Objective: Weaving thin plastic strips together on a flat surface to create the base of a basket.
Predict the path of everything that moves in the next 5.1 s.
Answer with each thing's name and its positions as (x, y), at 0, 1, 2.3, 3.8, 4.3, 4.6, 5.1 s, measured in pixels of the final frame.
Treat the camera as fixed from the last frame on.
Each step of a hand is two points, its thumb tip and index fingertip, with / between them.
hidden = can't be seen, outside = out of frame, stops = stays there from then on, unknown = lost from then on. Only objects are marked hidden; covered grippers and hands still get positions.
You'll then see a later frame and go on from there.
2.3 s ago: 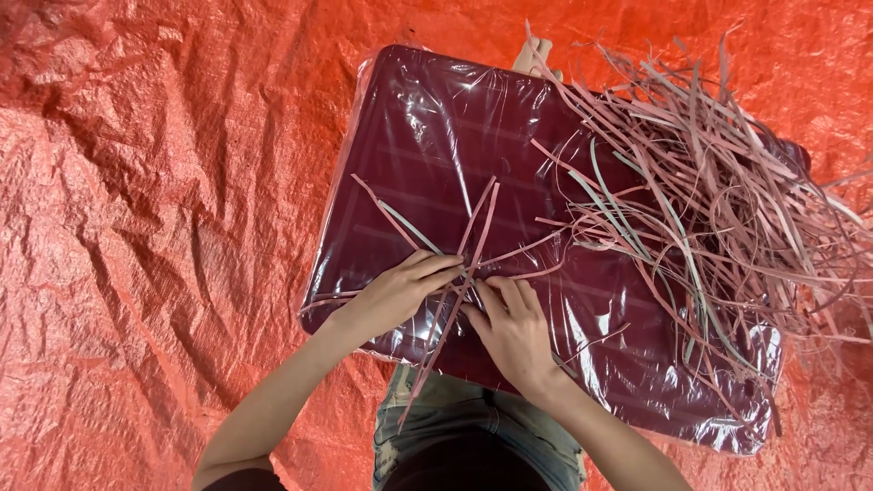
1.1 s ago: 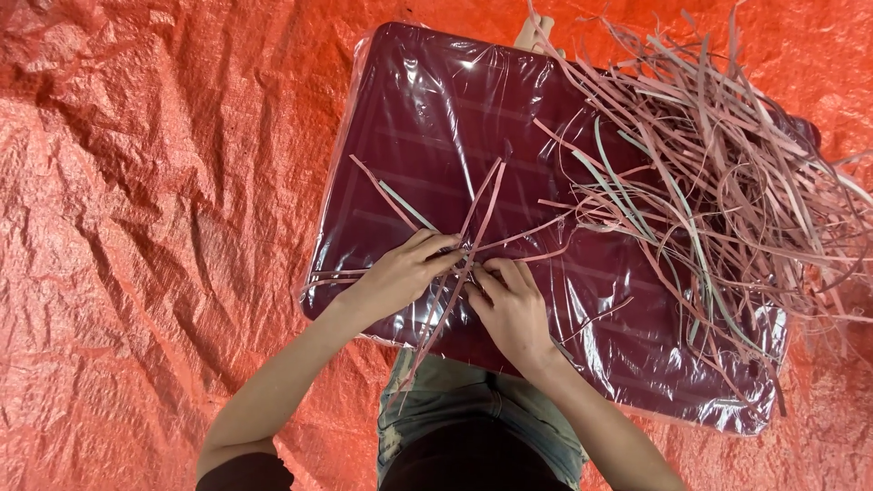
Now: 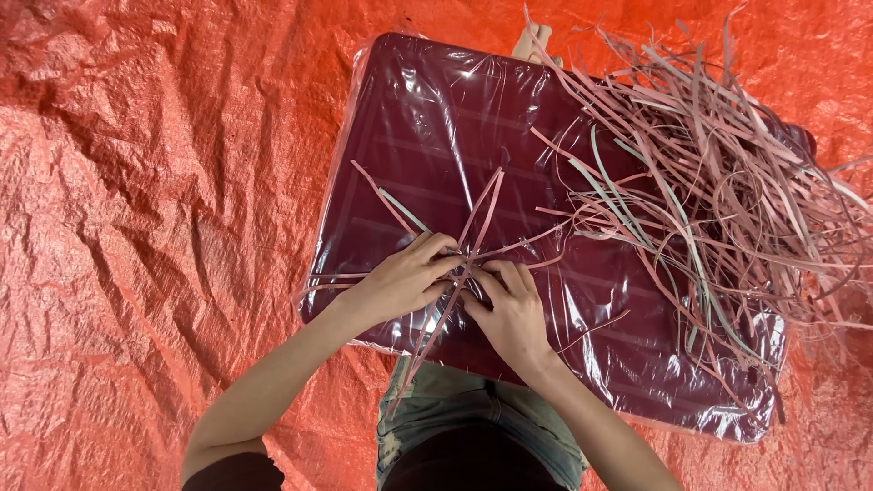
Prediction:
woven star of plastic strips: (464, 266) (466, 266) (437, 271) (444, 263) (454, 265) (458, 268) (464, 268)
left hand: (449, 286)/(459, 263) (452, 278)/(459, 274) (434, 278)/(424, 284) (431, 278)/(436, 258) (437, 285)/(448, 254) (441, 289)/(452, 254) (447, 291)/(461, 260)
right hand: (466, 291)/(473, 269) (461, 290)/(469, 273) (456, 270)/(436, 249) (453, 277)/(453, 264) (693, 245)/(705, 225) (753, 220)/(765, 207) (760, 217)/(758, 211)

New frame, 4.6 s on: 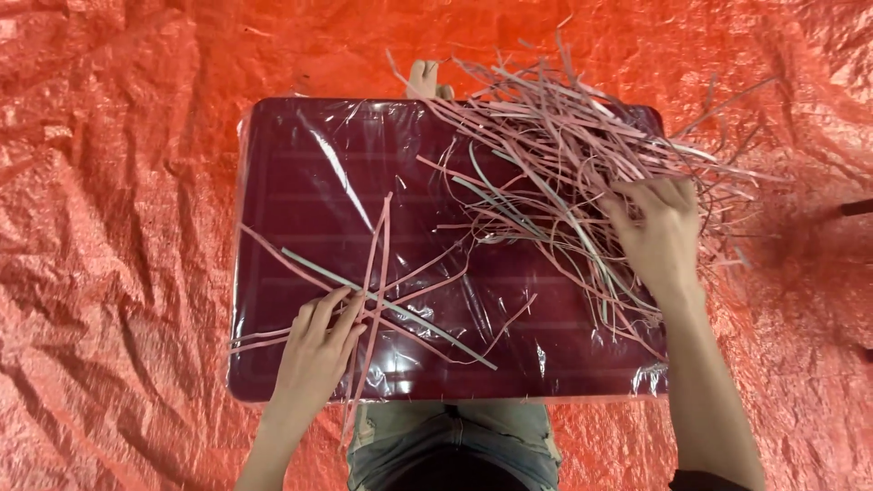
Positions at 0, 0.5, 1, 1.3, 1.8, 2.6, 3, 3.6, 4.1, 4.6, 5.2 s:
single pink plastic strip: hidden hidden hidden hidden hidden hidden (354, 255) (337, 254) (337, 269) (364, 274) (393, 283)
left hand: (361, 330)/(361, 294) (370, 330)/(375, 297) (366, 333)/(375, 299) (358, 334)/(370, 298) (361, 325)/(365, 297) (361, 320)/(362, 289) (366, 316)/(351, 306) (381, 324)/(353, 315) (368, 307)/(352, 293) (366, 311)/(364, 303) (375, 314)/(375, 305)
right hand: (611, 197)/(616, 184) (608, 195)/(607, 190) (615, 181)/(604, 178) (559, 167)/(554, 160) (512, 194)/(518, 179) (581, 167)/(569, 148) (358, 262)/(357, 260) (323, 253)/(325, 256) (334, 271)/(332, 275) (371, 273)/(357, 283) (391, 285)/(399, 294)

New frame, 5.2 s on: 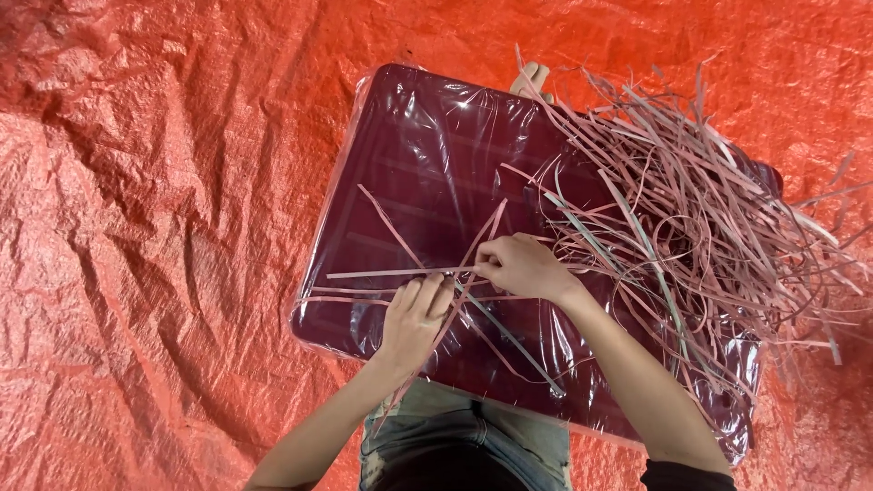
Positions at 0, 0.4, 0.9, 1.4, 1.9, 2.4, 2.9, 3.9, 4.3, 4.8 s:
woven star of plastic strips: (457, 291) (458, 289) (459, 289) (461, 289) (460, 290) (428, 286) (427, 276) (436, 282) (443, 280) (445, 279)
single pink plastic strip: (477, 269) (478, 274) (478, 274) (482, 250) (513, 242) (556, 202) (564, 237) (502, 242) (497, 245) (511, 228)
left hand: (447, 293)/(449, 285) (447, 288)/(426, 257) (446, 291)/(433, 260) (445, 287)/(416, 242) (447, 290)/(415, 274) (410, 287)/(414, 283) (402, 281)/(409, 269) (428, 294)/(424, 278) (436, 294)/(433, 275) (437, 294)/(441, 271)
right hand: (476, 270)/(479, 280) (480, 279)/(482, 288) (482, 275)/(484, 282) (486, 254)/(488, 261) (493, 258)/(501, 264) (554, 218)/(533, 217) (570, 249)/(562, 242) (503, 246)/(483, 250) (489, 247)/(479, 259) (484, 236)/(484, 228)

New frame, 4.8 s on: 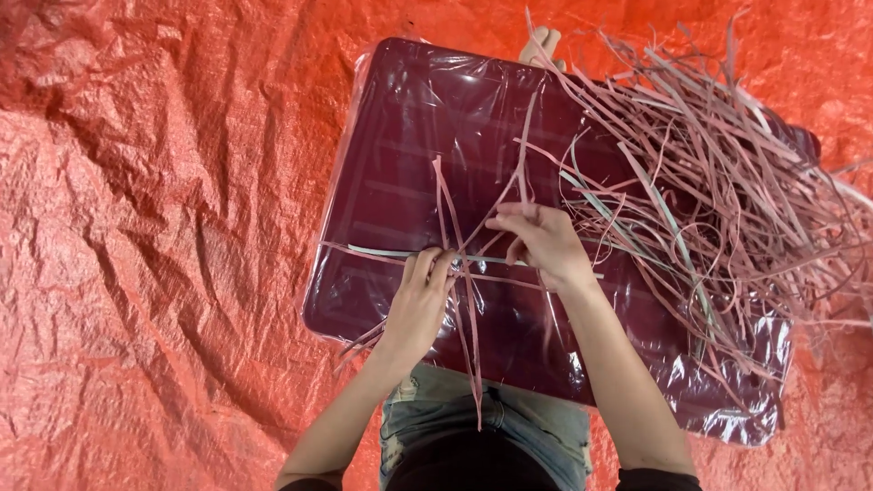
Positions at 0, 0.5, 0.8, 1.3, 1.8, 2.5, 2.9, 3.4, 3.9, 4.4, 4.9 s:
single pink plastic strip: (527, 211) (498, 225) (480, 232) (508, 238) (534, 221) (503, 253) (504, 251) (501, 248) (478, 206) (459, 226) (477, 197)
left hand: (450, 282)/(454, 258) (455, 280)/(461, 248) (456, 281)/(466, 257) (453, 280)/(463, 258) (457, 281)/(455, 252) (455, 282)/(450, 244) (457, 281)/(449, 241) (458, 280)/(447, 235) (460, 277)/(446, 222) (458, 279)/(444, 241) (454, 279)/(452, 243)
right hand: (499, 221)/(498, 212) (467, 224)/(462, 209) (446, 227)/(448, 221) (480, 239)/(475, 241) (512, 233)/(501, 217) (488, 267)/(496, 257) (483, 262)/(491, 259) (486, 262)/(490, 262) (465, 198)/(453, 209) (445, 225)/(459, 251) (475, 202)/(464, 204)

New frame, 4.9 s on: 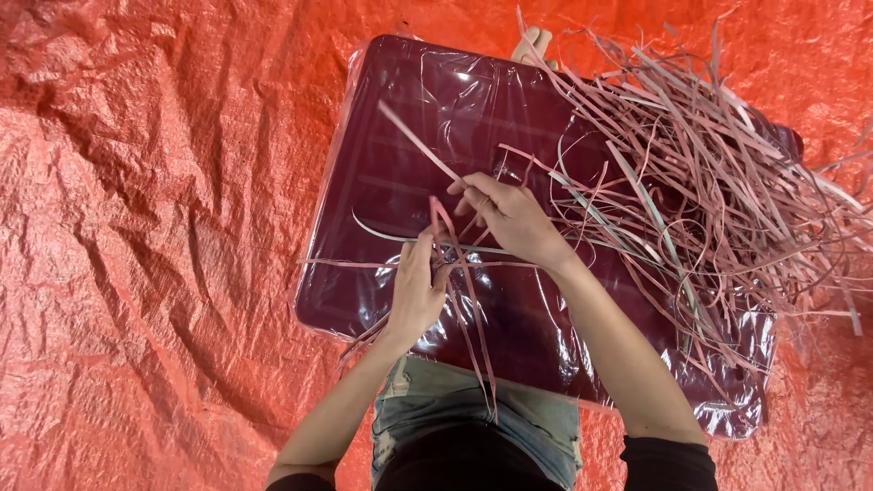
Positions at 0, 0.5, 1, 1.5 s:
single pink plastic strip: (467, 188) (467, 238) stops
right hand: (465, 193)/(454, 195) (466, 235)/(458, 236) (493, 243)/(487, 225) (510, 235)/(513, 239)

